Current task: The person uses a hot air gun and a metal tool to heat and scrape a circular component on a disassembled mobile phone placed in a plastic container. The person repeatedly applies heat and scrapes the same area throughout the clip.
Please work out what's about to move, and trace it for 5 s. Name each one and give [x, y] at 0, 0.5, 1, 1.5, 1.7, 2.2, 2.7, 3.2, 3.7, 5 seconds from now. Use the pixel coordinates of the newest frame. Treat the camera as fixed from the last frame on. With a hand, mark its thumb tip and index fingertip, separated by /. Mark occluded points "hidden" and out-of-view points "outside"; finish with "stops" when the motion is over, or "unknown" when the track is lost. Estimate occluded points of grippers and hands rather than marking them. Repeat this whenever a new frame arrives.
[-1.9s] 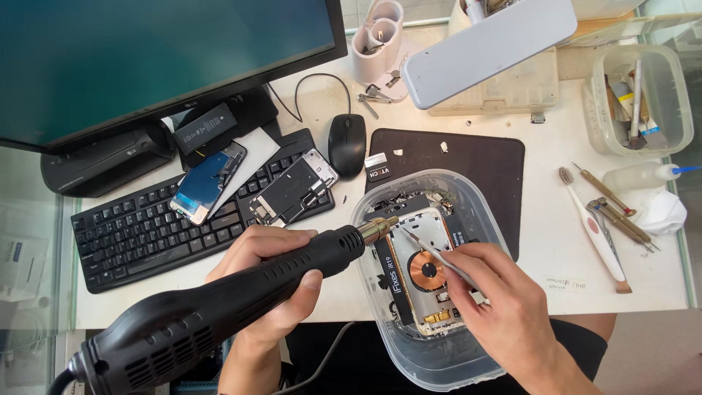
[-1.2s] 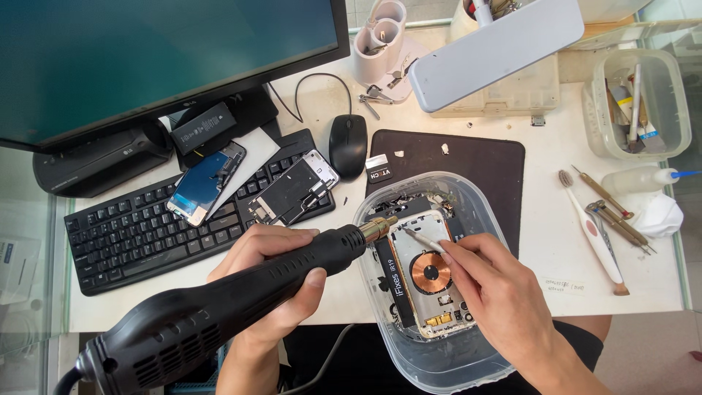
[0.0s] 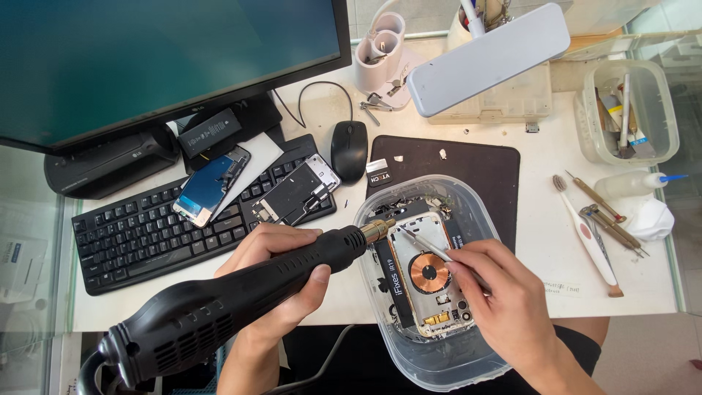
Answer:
black hot air gun: [236, 294] [235, 295] [233, 296] [234, 294] [236, 294] [243, 277] [249, 275] [249, 276] [236, 288] [212, 251]
left hand: [329, 261]/[306, 237] [328, 263]/[305, 239] [327, 263]/[304, 239] [328, 262]/[307, 238] [329, 263]/[307, 239] [326, 249]/[305, 232] [330, 247]/[309, 229] [330, 246]/[311, 228] [326, 257]/[305, 233] [263, 235]/[267, 223]
right hand: [454, 266]/[454, 252] [455, 263]/[456, 250] [451, 264]/[449, 249] [446, 268]/[445, 253] [446, 266]/[445, 253] [452, 269]/[450, 253] [454, 271]/[454, 254] [447, 272]/[449, 256] [443, 281]/[442, 258] [451, 272]/[453, 255]

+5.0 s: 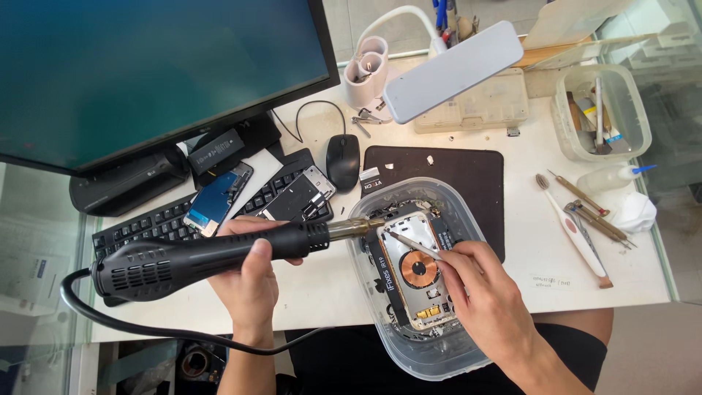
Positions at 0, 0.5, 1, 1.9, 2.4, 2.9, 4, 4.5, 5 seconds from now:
black hot air gun: [219, 253] [239, 239] [241, 240] [240, 256] [258, 257] [272, 256] [271, 258] [278, 253] [267, 254]
left hand: [264, 237]/[268, 228] [229, 234]/[258, 228] [226, 237]/[257, 229] [298, 239]/[286, 223] [326, 242]/[309, 230] [339, 243]/[318, 234] [341, 245]/[316, 241] [346, 242]/[321, 238] [334, 241]/[311, 240]

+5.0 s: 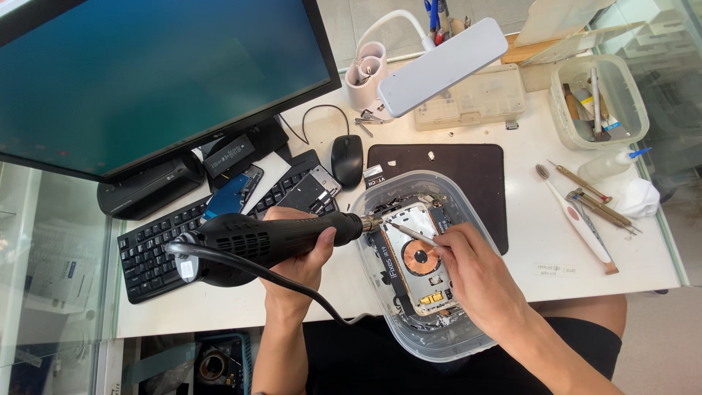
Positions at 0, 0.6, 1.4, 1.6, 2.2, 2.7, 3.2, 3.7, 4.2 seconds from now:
right hand: [437, 252]/[441, 245] [445, 242]/[437, 228] [443, 249]/[442, 238] [446, 246]/[443, 242] [449, 260]/[438, 237] [445, 241]/[444, 237] [441, 252]/[441, 241] [445, 244]/[440, 233] [445, 234]/[433, 226]

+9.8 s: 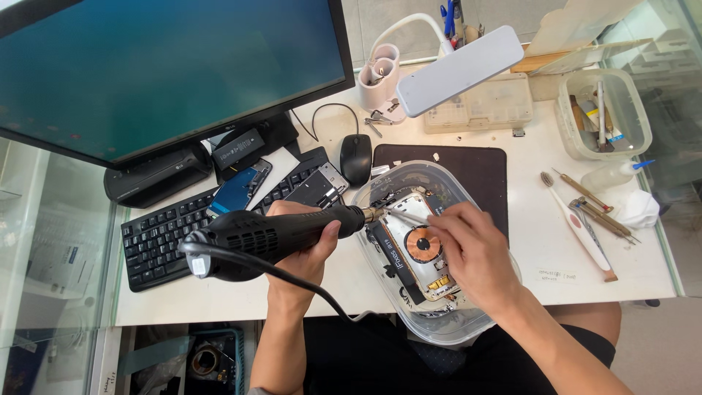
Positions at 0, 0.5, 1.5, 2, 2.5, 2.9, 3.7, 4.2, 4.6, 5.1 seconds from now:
thin metal scraping tool: [417, 221] [417, 227] [415, 228] [418, 228] [415, 232] stops
right hand: [437, 231]/[433, 222] [441, 238]/[438, 232] [434, 242]/[431, 230] [435, 243]/[436, 237] [434, 247]/[433, 238] [433, 246]/[424, 228] [441, 249]/[423, 227] [429, 240]/[427, 235] [430, 250]/[421, 234] [429, 248]/[425, 233]

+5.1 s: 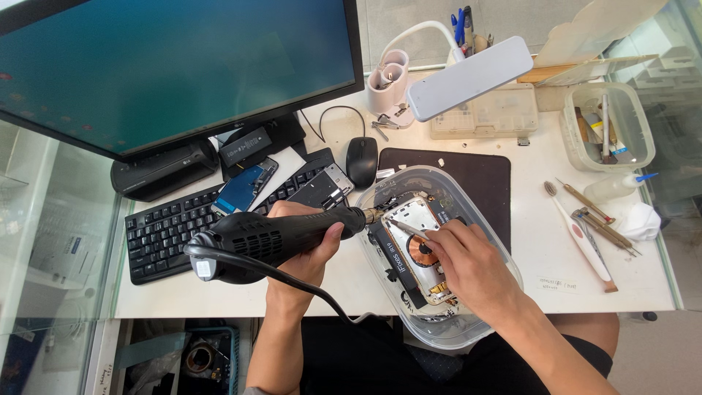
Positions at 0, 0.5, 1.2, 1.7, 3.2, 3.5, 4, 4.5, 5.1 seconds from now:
right hand: [431, 249]/[427, 234] [439, 263]/[423, 234] [429, 254]/[427, 236] [433, 259]/[424, 238] [433, 257]/[424, 237] [428, 242]/[426, 234] [430, 247]/[428, 233] [432, 248]/[425, 227] [427, 238]/[424, 231]

